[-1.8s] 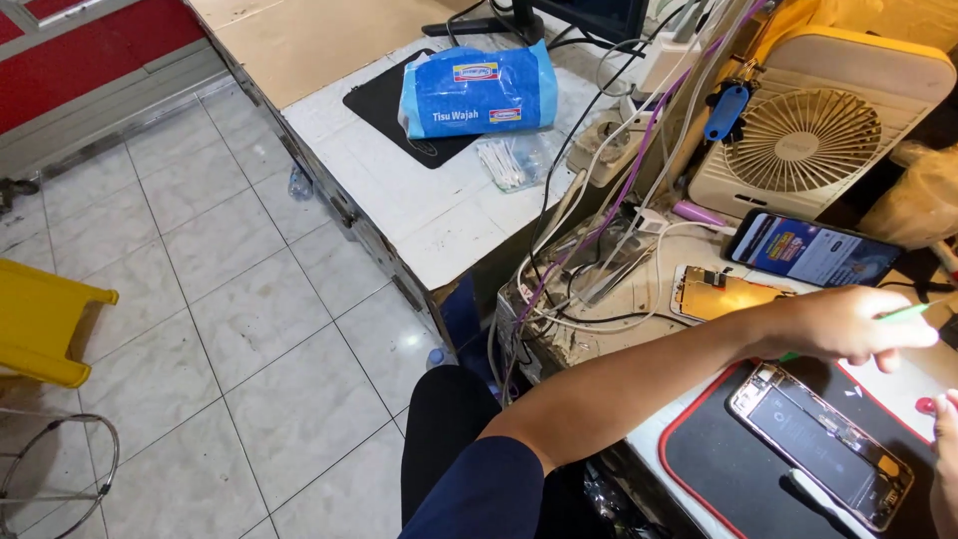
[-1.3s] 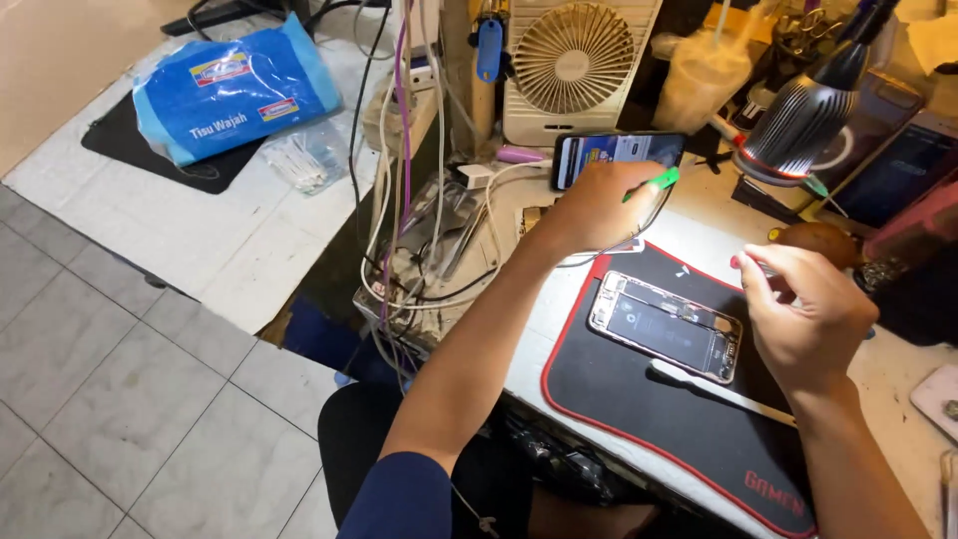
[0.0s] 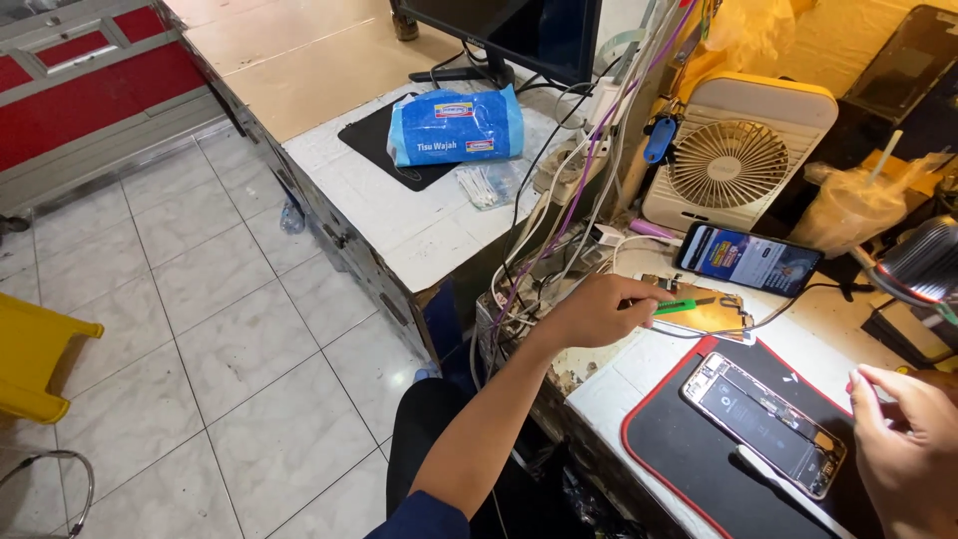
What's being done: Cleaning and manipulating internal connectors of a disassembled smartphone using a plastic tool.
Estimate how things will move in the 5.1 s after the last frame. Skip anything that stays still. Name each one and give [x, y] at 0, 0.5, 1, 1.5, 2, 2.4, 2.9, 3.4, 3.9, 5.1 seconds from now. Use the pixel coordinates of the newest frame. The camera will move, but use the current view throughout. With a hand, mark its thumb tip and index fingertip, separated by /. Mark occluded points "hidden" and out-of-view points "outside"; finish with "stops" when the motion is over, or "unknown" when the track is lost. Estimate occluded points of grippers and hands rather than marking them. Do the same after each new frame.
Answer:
green plastic utility knife: [674, 307] [719, 322] [818, 319] hidden hidden hidden hidden [816, 311] stops
left hand: [645, 304]/[675, 300] [689, 310]/[724, 312] [769, 338]/[786, 331] [840, 327]/[847, 325] [846, 329]/[846, 331] [834, 334]/[845, 334] [871, 361]/[879, 357] [863, 369]/[875, 369] [851, 380]/[852, 385] [842, 377]/[840, 389]
right hand: [855, 379]/[858, 369] [878, 374]/[879, 367] [924, 376]/[927, 371] [919, 377]/[920, 368] [925, 386]/[924, 384] [921, 385]/[922, 382] [882, 377]/[890, 372] [861, 381]/[870, 378] [862, 389]/[864, 378] [858, 393]/[851, 385]

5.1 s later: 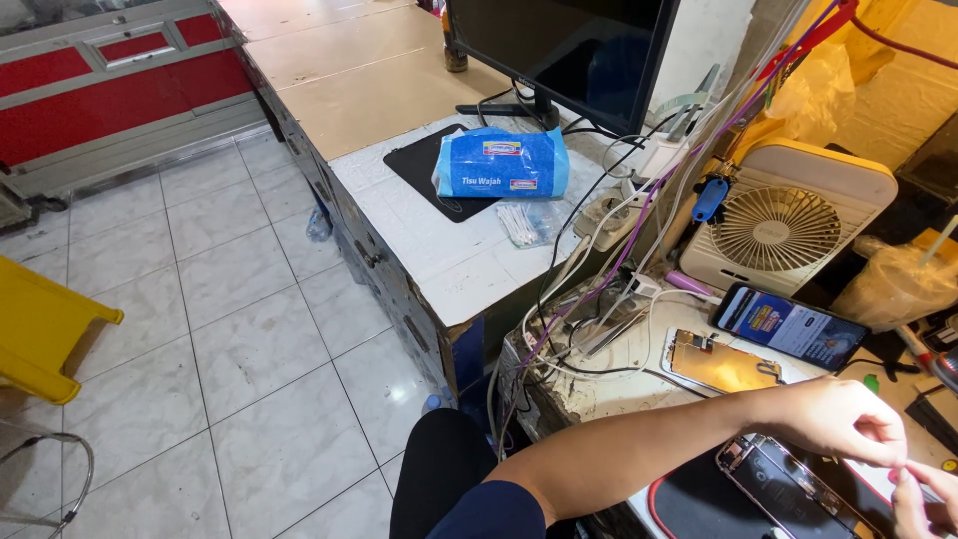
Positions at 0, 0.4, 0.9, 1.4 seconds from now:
left hand: [895, 458]/[890, 471] [895, 461]/[889, 472] [888, 460]/[872, 468] [887, 458]/[863, 466]

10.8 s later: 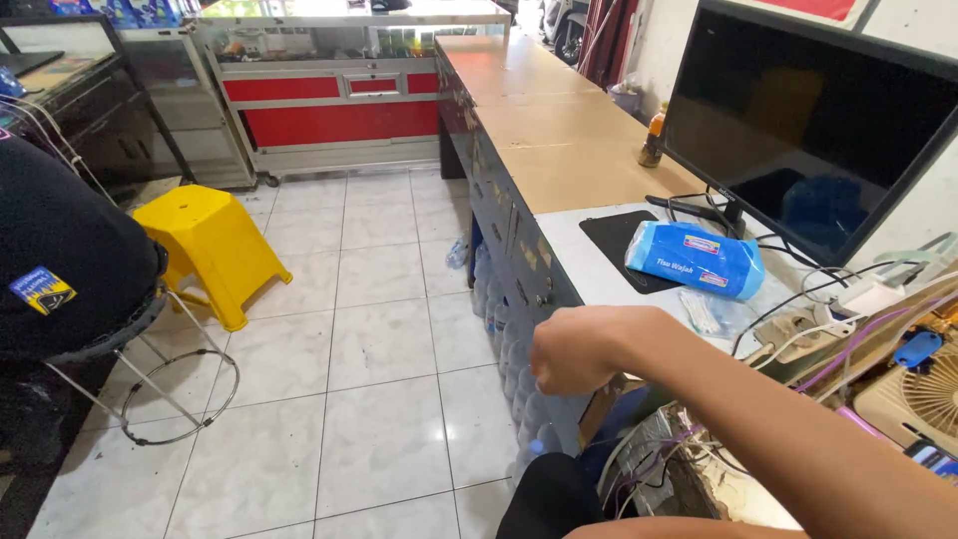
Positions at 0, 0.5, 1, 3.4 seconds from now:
right hand: [536, 378]/[538, 378] [575, 492]/[549, 515] [822, 341]/[798, 356] unknown

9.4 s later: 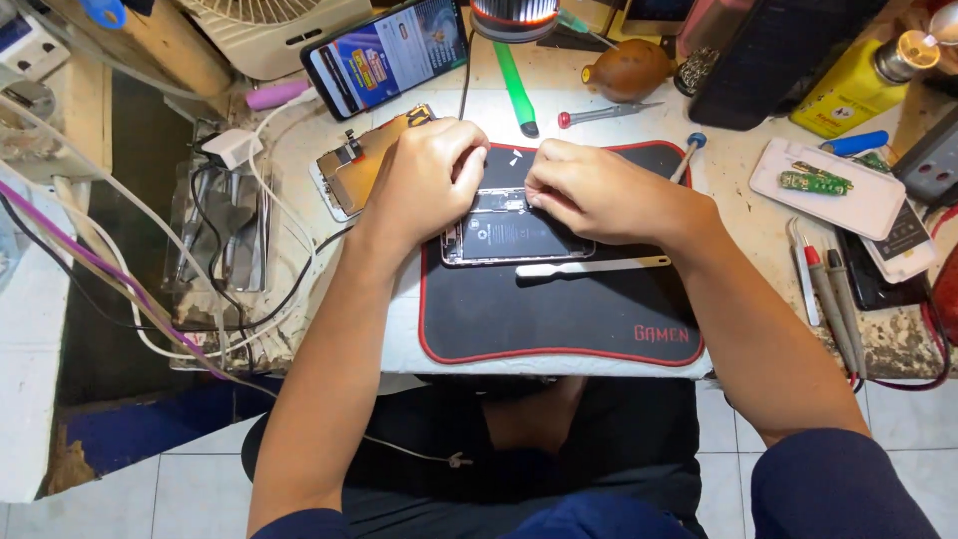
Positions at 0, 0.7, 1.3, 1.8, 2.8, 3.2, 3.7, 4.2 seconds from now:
left hand: [483, 151]/[489, 151] [481, 156]/[487, 157] [475, 152]/[482, 159] [470, 149]/[478, 160] [491, 155]/[490, 158] [487, 154]/[489, 153] [482, 150]/[480, 159] [503, 207]/[508, 206]
right hand: [532, 196]/[536, 200] [531, 194]/[529, 192] [531, 197]/[526, 194] [530, 200]/[527, 197] [568, 160]/[566, 158] [561, 171]/[565, 170] [541, 199]/[536, 193] [550, 201]/[538, 202]

